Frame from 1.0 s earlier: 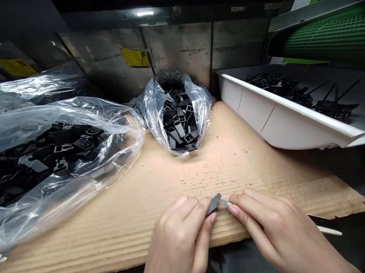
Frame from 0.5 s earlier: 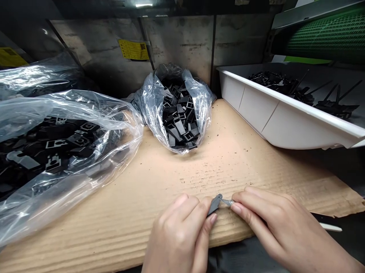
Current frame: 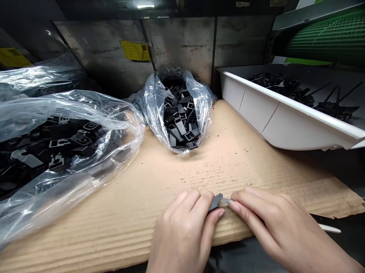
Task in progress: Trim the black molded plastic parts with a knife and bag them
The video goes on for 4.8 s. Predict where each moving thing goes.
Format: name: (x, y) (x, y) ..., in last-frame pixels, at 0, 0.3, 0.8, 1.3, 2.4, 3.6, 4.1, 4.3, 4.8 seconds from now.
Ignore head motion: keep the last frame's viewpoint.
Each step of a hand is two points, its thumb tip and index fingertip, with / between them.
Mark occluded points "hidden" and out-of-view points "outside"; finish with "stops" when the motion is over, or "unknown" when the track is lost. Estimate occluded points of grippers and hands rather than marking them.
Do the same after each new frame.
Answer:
craft knife with white handle: (228, 202) (230, 199) (230, 207) (232, 209) (225, 207) (224, 205) (224, 208) (223, 197) (223, 188)
flat black plastic lever with window: (215, 202) (213, 206) (217, 212) (214, 208) (214, 207) (213, 208) (216, 208) (216, 208) (215, 212)
left hand: (214, 210)/(214, 214) (213, 211)/(219, 209) (213, 218)/(220, 216) (209, 212)/(217, 214) (208, 212)/(217, 214) (210, 210)/(216, 218) (213, 214)/(220, 212) (212, 214)/(220, 212) (210, 218)/(221, 217)
right hand: (235, 205)/(239, 220) (237, 203)/(236, 215) (239, 208)/(238, 225) (243, 211)/(237, 225) (235, 211)/(240, 227) (232, 206)/(244, 229) (233, 208)/(242, 231) (230, 200)/(240, 222) (225, 196)/(224, 203)

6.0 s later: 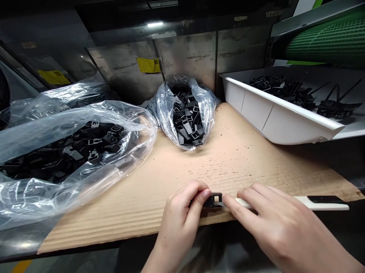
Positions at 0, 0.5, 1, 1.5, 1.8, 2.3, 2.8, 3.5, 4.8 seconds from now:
craft knife with white handle: (242, 202) (237, 203) (262, 214) (259, 224) (242, 201) (241, 200) (246, 203) (257, 193) (270, 223)
flat black plastic lever with window: (213, 200) (213, 199) (237, 211) (220, 189) (227, 194) (228, 196) (226, 195) (228, 199) (231, 207)
left hand: (206, 190)/(211, 204) (207, 190)/(212, 207) (227, 200)/(229, 210) (229, 192)/(231, 191) (229, 199)/(237, 206) (231, 199)/(235, 210) (229, 198)/(235, 201) (226, 196)/(234, 205) (229, 200)/(234, 217)
right hand: (247, 209)/(226, 202) (240, 207)/(223, 198) (246, 216)/(241, 218) (256, 225)/(237, 209) (251, 208)/(238, 205) (250, 208)/(239, 213) (256, 209)/(242, 208) (265, 197)/(258, 210) (241, 216)/(238, 230)

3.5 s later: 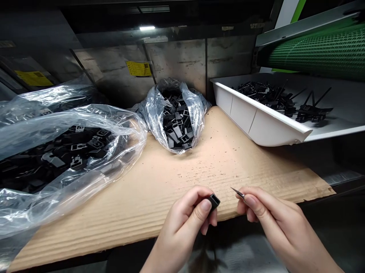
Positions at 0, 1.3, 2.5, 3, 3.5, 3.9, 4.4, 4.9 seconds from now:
craft knife with white handle: (240, 194) (251, 222) (227, 220) (227, 211) (232, 210) (230, 211) (230, 207) (230, 218)
flat black plastic lever with window: (213, 202) (216, 209) (215, 220) (215, 223) (217, 215) (219, 212) (218, 213) (216, 210)
left hand: (211, 198)/(219, 207) (213, 202)/(218, 218) (212, 210)/(219, 226) (211, 209)/(219, 229) (211, 206)/(221, 219) (211, 207)/(220, 215) (212, 209)/(221, 217) (210, 205)/(218, 208)
right hand: (247, 198)/(241, 210) (224, 218)/(222, 231) (230, 223)/(225, 241) (230, 213)/(227, 232) (233, 215)/(217, 205) (234, 214)/(225, 227) (234, 210)/(229, 230) (233, 223)/(225, 237)

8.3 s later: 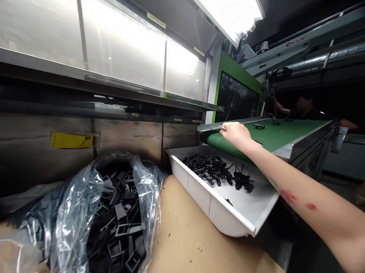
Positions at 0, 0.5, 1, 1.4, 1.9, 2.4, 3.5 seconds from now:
craft knife with white handle: hidden hidden outside outside (169, 268) (238, 259) outside
black plastic sprue runner: (258, 126) (232, 191) outside outside outside (201, 272) (225, 258)

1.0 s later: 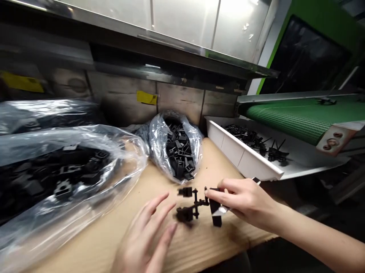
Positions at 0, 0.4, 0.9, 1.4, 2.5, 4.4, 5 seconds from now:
craft knife with white handle: (237, 197) (211, 185) (208, 175) (259, 181) (227, 234) hidden hidden
black plastic sprue runner: (200, 202) (202, 201) (198, 196) (229, 181) (246, 187) stops
chunky black plastic buckle body: (184, 215) (196, 215) (193, 217) (189, 221) (217, 229) hidden hidden
chunky black plastic buckle body: (185, 192) (187, 198) (186, 201) (180, 202) stops
flat black plastic lever with window: (216, 212) (214, 203) (213, 195) (217, 200) stops
right hand: (225, 193)/(207, 192) (199, 188)/(199, 183) (193, 191)/(194, 190) (237, 182)/(231, 182) (235, 239)/(225, 243) unknown

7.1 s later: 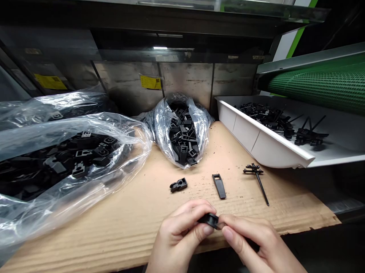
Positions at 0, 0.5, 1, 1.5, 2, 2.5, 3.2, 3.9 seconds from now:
craft knife with white handle: (222, 225) (224, 224) (226, 223) (227, 222) (232, 226) (232, 224) (231, 232) hidden
chunky black plastic buckle body: (209, 221) (210, 220) (210, 219) (210, 219) (215, 224) (218, 230) (219, 233) (214, 220)
left hand: (212, 222)/(222, 220) (214, 224)/(221, 220) (213, 223)/(221, 218) (217, 225)/(222, 230) (204, 225)/(223, 220) (204, 230)/(227, 227) (213, 231)/(230, 231) (215, 227)/(223, 217)

